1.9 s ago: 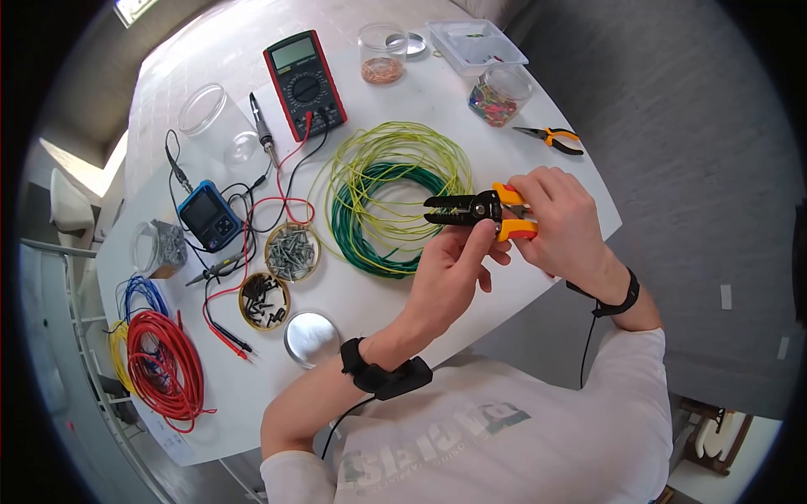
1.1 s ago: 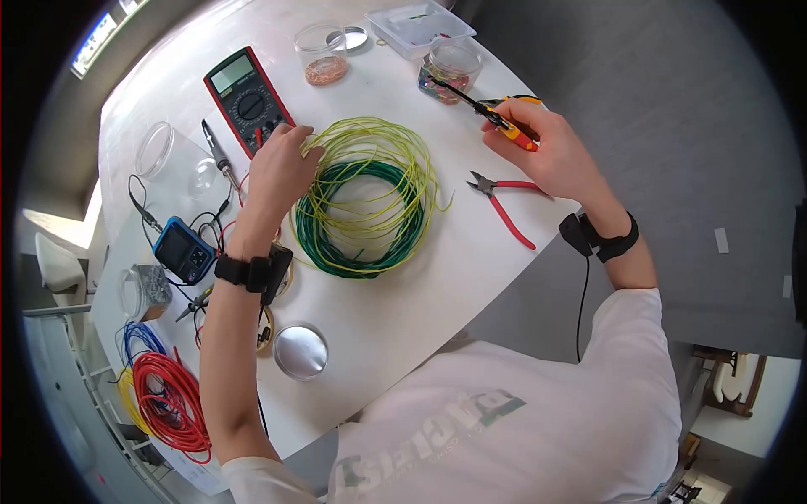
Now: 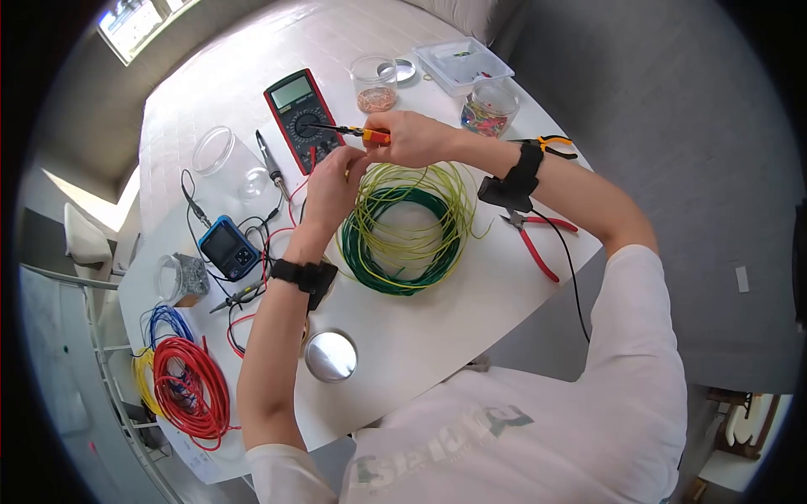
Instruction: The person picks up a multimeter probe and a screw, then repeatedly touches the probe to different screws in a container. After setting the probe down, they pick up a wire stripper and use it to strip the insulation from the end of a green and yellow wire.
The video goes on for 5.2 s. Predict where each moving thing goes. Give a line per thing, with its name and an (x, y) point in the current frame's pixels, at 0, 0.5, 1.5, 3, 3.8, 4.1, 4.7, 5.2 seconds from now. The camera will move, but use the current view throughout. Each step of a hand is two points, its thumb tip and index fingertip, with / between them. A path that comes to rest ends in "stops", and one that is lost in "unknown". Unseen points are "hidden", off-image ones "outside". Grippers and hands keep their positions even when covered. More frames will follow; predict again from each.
wire stripper with orange and red handles: (358, 132) (349, 150) (377, 123) (369, 147) (407, 138) (405, 145) stops
left hand: (367, 162)/(362, 159) (363, 168)/(358, 164) (375, 169)/(378, 161) (382, 161)/(383, 160) (366, 162)/(376, 161) (364, 163)/(374, 155) (366, 168)/(373, 157) (366, 167)/(375, 162)
right hand: (370, 157)/(373, 144) (368, 159)/(364, 149) (387, 141)/(382, 130) (386, 155)/(375, 142) (426, 148)/(417, 119) (428, 152)/(414, 125) stops

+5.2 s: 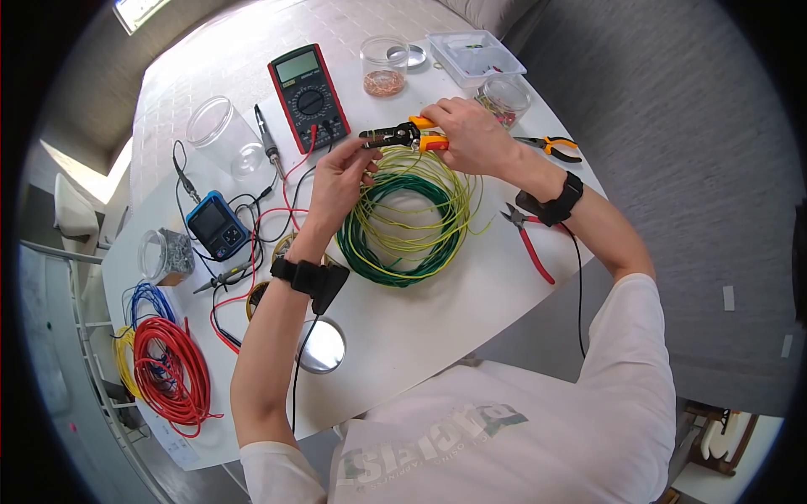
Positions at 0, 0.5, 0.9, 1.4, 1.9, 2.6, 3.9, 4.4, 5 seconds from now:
wire stripper with orange and red handles: (415, 134) (414, 136) (415, 136) (419, 138) (418, 138) (426, 145) (434, 132) (411, 125) (420, 136)
coil of yellow-green wire: (411, 203) (410, 204) (410, 205) (413, 205) (419, 205) (416, 210) (432, 208) (436, 208) (411, 235)
left hand: (370, 151)/(380, 146) (370, 153)/(379, 148) (371, 151)/(380, 155) (375, 152)/(382, 153) (413, 167)/(371, 135) (400, 159)/(380, 140) (426, 189)/(436, 184) (435, 185)/(443, 182) (395, 150)/(398, 142)
right hand: (438, 142)/(425, 117) (435, 146)/(425, 121) (437, 146)/(433, 125) (440, 144)/(441, 130) (444, 144)/(444, 127) (449, 154)/(450, 131) (440, 108)/(406, 79) (357, 103)/(352, 72) (378, 211)/(385, 193)

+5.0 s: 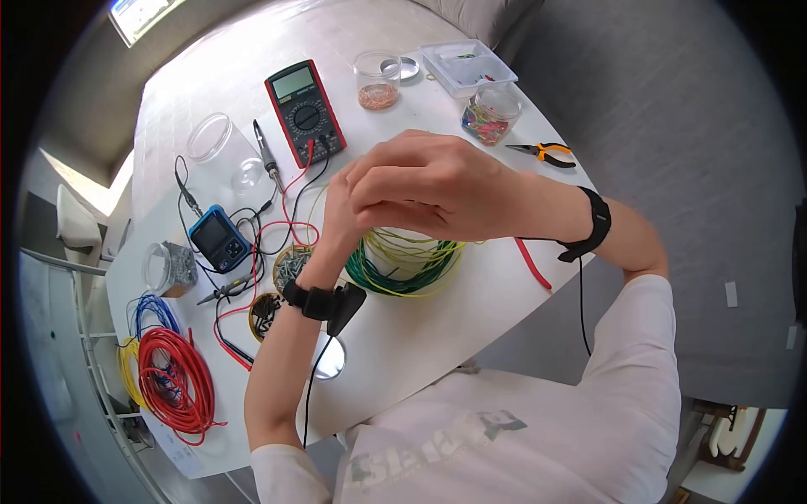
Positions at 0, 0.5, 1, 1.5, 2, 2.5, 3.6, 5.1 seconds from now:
wire stripper with orange and red handles: (411, 148) (419, 158) (433, 154) (435, 155) (453, 164) (440, 151) (446, 144) (527, 113)
coil of yellow-green wire: (406, 244) (412, 218) (420, 222) (422, 221) (427, 223) (428, 223) (428, 220) (428, 210)
left hand: (387, 163)/(391, 155) (378, 160)/(387, 163) (388, 165)/(395, 167) (392, 165)/(400, 169) (403, 171)/(412, 173) (397, 168)/(407, 171) (394, 176)/(401, 155) (394, 181)/(395, 165)
right hand: (369, 223)/(374, 205) (461, 176)/(443, 151) (457, 172)/(453, 139) (461, 168)/(451, 142) (467, 181)/(467, 183) (467, 159)/(460, 136) (470, 158)/(466, 131) (535, 125)/(523, 139)

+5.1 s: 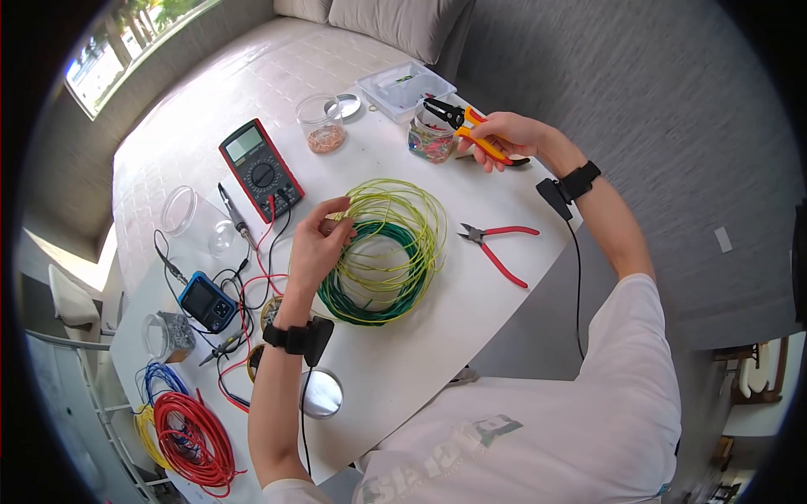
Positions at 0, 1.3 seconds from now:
wire stripper with orange and red handles: (464, 123) (406, 298)
coil of yellow-green wire: (387, 241) (371, 242)
left hand: (349, 220)/(348, 204) (419, 322)/(424, 302)
right hand: (474, 133)/(466, 149) (435, 300)/(417, 265)

